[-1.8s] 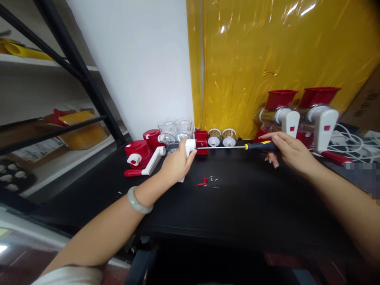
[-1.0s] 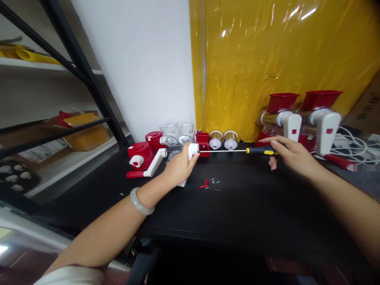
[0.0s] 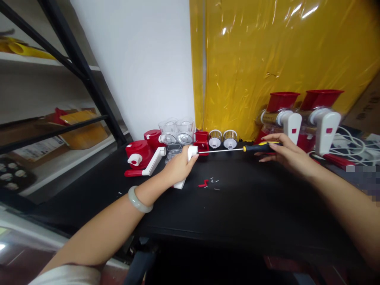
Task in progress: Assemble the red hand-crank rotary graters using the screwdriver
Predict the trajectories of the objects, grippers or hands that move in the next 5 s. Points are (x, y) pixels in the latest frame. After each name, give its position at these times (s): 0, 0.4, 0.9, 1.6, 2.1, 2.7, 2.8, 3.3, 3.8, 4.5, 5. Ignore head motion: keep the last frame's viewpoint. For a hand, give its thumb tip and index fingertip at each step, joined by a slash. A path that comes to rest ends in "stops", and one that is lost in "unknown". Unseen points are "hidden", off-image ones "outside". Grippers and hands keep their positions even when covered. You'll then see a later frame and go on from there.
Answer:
white crank with red grip: (181, 180) (181, 181) (181, 180) (184, 173) (181, 179) (180, 180) (179, 181) (180, 182) (181, 178) (180, 181) (181, 185)
left hand: (197, 155)/(192, 149) (197, 155)/(192, 152) (197, 153)/(192, 148) (196, 153)/(187, 140) (195, 154)/(189, 148) (195, 156)/(190, 156) (195, 157)/(189, 156) (196, 157)/(189, 154) (196, 155)/(188, 143) (194, 156)/(187, 149) (197, 158)/(190, 159)
right hand: (267, 143)/(265, 142) (264, 145)/(263, 147) (266, 148)/(267, 136) (274, 137)/(274, 148) (265, 146)/(265, 144) (261, 151)/(260, 142) (260, 151)/(258, 146) (262, 146)/(261, 140) (265, 144)/(264, 154) (261, 149)/(260, 153) (262, 150)/(263, 139)

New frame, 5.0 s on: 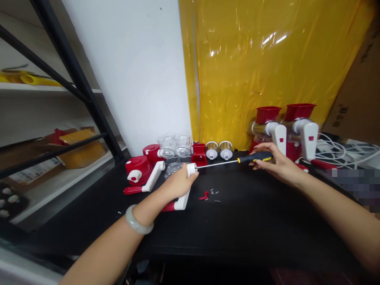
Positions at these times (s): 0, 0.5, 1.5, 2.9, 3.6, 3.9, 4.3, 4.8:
black and yellow screwdriver: (236, 161) (236, 160) (234, 159) (237, 165) (240, 168) (241, 167) (244, 166) (244, 166)
white crank with red grip: (182, 199) (184, 170) (182, 186) (173, 196) (169, 199) stops
clear plastic grater body: (183, 146) (183, 146) (183, 146) (183, 146) (183, 146) (183, 146) (186, 146) (236, 156)
left hand: (197, 170)/(190, 172) (192, 164)/(183, 151) (190, 161)/(181, 152) (190, 173)/(181, 172) (187, 170)/(173, 167) (181, 142)/(181, 136) (180, 137)/(180, 137) (226, 146)/(227, 147)
right hand: (256, 160)/(256, 149) (256, 154)/(260, 166) (254, 154)/(253, 158) (255, 156)/(258, 164) (256, 169)/(252, 163) (259, 169)/(253, 164) (261, 168)/(254, 162) (262, 167)/(255, 162)

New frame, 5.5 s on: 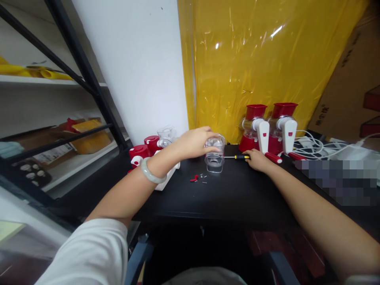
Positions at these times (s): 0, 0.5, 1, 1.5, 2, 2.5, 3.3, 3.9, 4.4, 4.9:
black and yellow screwdriver: (232, 157) (232, 157) (232, 157) (232, 157) (232, 157) (232, 157) (232, 157) (232, 159) (230, 152) (239, 151)
clear plastic grater body: (215, 154) (215, 154) (215, 154) (215, 154) (215, 154) (215, 154) (216, 155) (206, 153) (197, 150) (197, 151)
small clear plastic plate: (171, 155) (171, 155) (171, 155) (198, 121) (216, 138) (217, 139) (218, 140) (207, 138) (197, 136) (198, 137)
left hand: (216, 146)/(216, 137) (166, 164)/(175, 152) (169, 156)/(170, 157) (188, 130)/(196, 121) (212, 143)/(218, 137) (208, 147)/(219, 142) (218, 156)/(227, 142) (206, 147)/(215, 140) (196, 148)/(201, 134) (194, 160)/(187, 138)
right hand: (246, 159)/(243, 154) (243, 161)/(241, 154) (240, 161)/(241, 154) (239, 161)/(241, 154) (239, 161)/(241, 154) (240, 161)/(241, 154) (240, 161)/(241, 154) (244, 161)/(241, 157) (242, 149)/(243, 143) (255, 135)/(258, 138)

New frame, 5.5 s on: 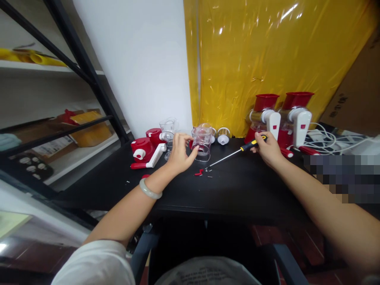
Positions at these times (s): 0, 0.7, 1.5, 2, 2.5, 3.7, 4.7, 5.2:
black and yellow screwdriver: (239, 150) (243, 144) (243, 145) (242, 146) (241, 146) (249, 138) (258, 129) (254, 133)
small clear plastic plate: (203, 130) (203, 130) (203, 130) (203, 130) (203, 130) (203, 130) (208, 139) (211, 145)
left hand: (197, 147)/(193, 141) (208, 162)/(206, 158) (208, 165)/(202, 165) (207, 165)/(201, 164) (206, 164)/(202, 164) (211, 153)/(191, 130) (202, 153)/(200, 135) (202, 159)/(205, 139)
right hand: (254, 133)/(258, 136) (263, 126)/(265, 132) (262, 127)/(264, 132) (262, 128)/(264, 132) (260, 130)/(264, 132) (278, 126)/(281, 126) (293, 118)/(293, 121) (286, 119)/(288, 122)

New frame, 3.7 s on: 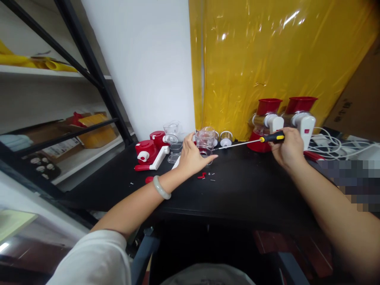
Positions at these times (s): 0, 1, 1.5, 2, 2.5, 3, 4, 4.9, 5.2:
black and yellow screwdriver: (252, 142) (262, 133) (258, 137) (258, 138) (257, 138) (256, 139) (254, 137) stops
clear plastic grater body: (205, 143) (206, 147) (208, 150) (209, 151) (209, 154) (209, 154) (207, 150) stops
small clear plastic plate: (207, 133) (212, 142) (215, 148) (216, 150) (217, 152) (217, 153) (214, 146) stops
left hand: (215, 156)/(195, 133) (206, 156)/(204, 138) (205, 161)/(208, 142) (206, 163)/(210, 143) (206, 164)/(211, 145) (206, 164)/(212, 145) (204, 159)/(209, 139) (204, 156)/(206, 139) (204, 156)/(205, 139)
right hand: (282, 130)/(285, 130) (298, 122)/(297, 125) (291, 123)/(292, 126) (290, 126)/(291, 127) (289, 126)/(290, 128) (286, 126)/(288, 128) (283, 123)/(284, 129) (278, 125)/(281, 127) (283, 125)/(279, 129)

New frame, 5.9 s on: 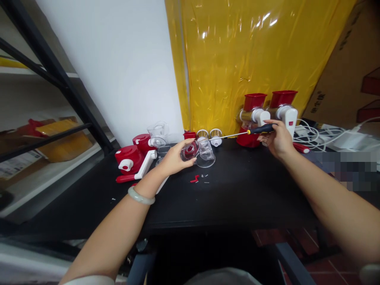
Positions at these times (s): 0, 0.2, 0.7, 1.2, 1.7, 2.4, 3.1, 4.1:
right hand: (270, 127)/(267, 122) (270, 125)/(268, 121) (272, 122)/(268, 122) (271, 123)/(269, 119) (277, 121)/(270, 122) (280, 119)/(271, 123) (280, 122)/(271, 119) (273, 120)/(269, 120)

